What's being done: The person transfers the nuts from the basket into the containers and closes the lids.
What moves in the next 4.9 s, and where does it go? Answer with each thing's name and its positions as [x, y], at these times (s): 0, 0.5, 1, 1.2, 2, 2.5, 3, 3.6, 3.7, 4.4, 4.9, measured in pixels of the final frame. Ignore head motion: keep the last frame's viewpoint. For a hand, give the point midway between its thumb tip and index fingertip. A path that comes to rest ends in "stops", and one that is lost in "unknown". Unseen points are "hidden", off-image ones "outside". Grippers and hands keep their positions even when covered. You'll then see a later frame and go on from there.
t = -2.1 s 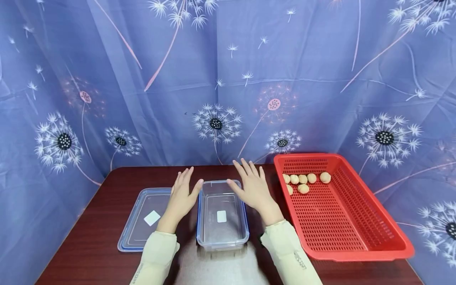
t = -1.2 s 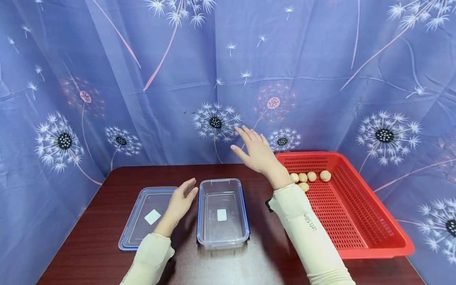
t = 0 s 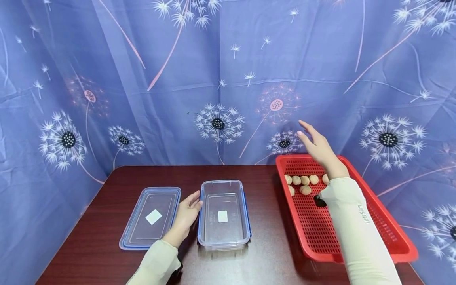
tan walnut: [314, 180] [314, 180] [314, 180] [314, 180] [314, 180] [314, 180] [313, 179] [313, 180] [314, 180] [315, 174] [319, 169]
right hand: [301, 126] [318, 138] [319, 158] [319, 162] [317, 173] [317, 178] [317, 179] [317, 180] [317, 179] [320, 174] [324, 168]

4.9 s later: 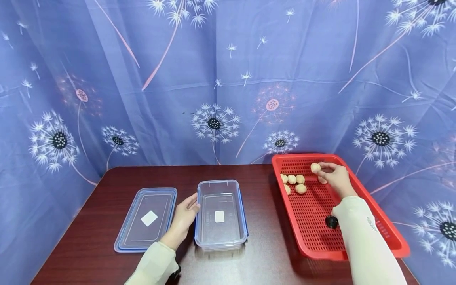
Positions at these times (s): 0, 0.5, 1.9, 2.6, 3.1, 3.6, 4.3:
tan walnut: [315, 168] [314, 159] [267, 150] [240, 170] [225, 188] [219, 200] [210, 208]
right hand: [319, 167] [318, 158] [271, 150] [244, 170] [229, 189] [222, 200] [213, 209]

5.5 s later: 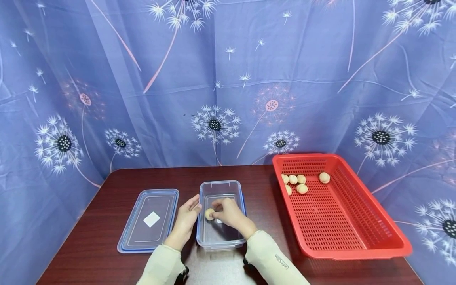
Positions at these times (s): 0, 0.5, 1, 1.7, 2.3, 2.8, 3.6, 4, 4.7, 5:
right hand: [213, 210] [214, 199] [223, 176] [268, 143] [305, 149] [324, 158] [330, 174] [329, 178] [324, 179] [324, 180]

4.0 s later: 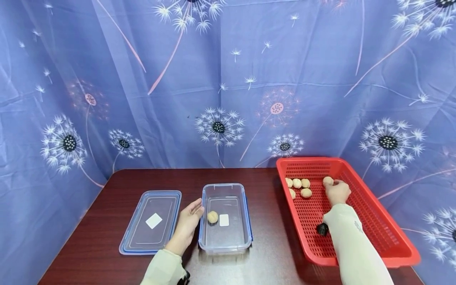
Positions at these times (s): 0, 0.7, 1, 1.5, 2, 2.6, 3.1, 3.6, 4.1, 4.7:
tan walnut: [328, 181] [326, 181] [325, 181] [326, 180] [327, 179] [325, 177] [323, 171] [313, 161] [299, 154] [284, 149]
right hand: [333, 182] [329, 183] [328, 184] [329, 181] [331, 180] [329, 177] [326, 172] [317, 160] [303, 154] [287, 149]

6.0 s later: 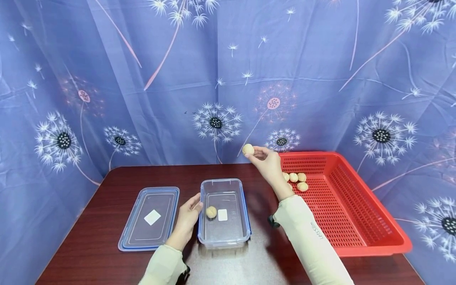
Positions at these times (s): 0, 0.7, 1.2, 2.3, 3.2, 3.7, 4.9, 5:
tan walnut: [248, 150] [242, 168] [231, 181] [217, 193] [215, 197] [214, 201] stops
right hand: [252, 151] [245, 170] [235, 183] [220, 195] [217, 198] [217, 197] [220, 187] [221, 184]

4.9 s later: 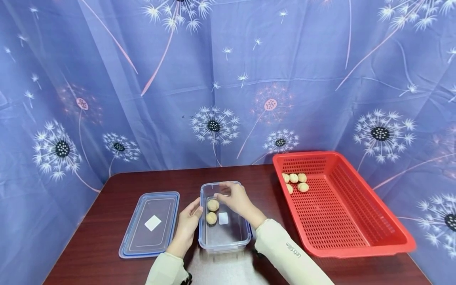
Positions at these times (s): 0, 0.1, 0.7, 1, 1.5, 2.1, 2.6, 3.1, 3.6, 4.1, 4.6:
right hand: [219, 189] [220, 187] [234, 163] [248, 152] [270, 144] [295, 149] [305, 160] [308, 171] [307, 181] [305, 185] [305, 186]

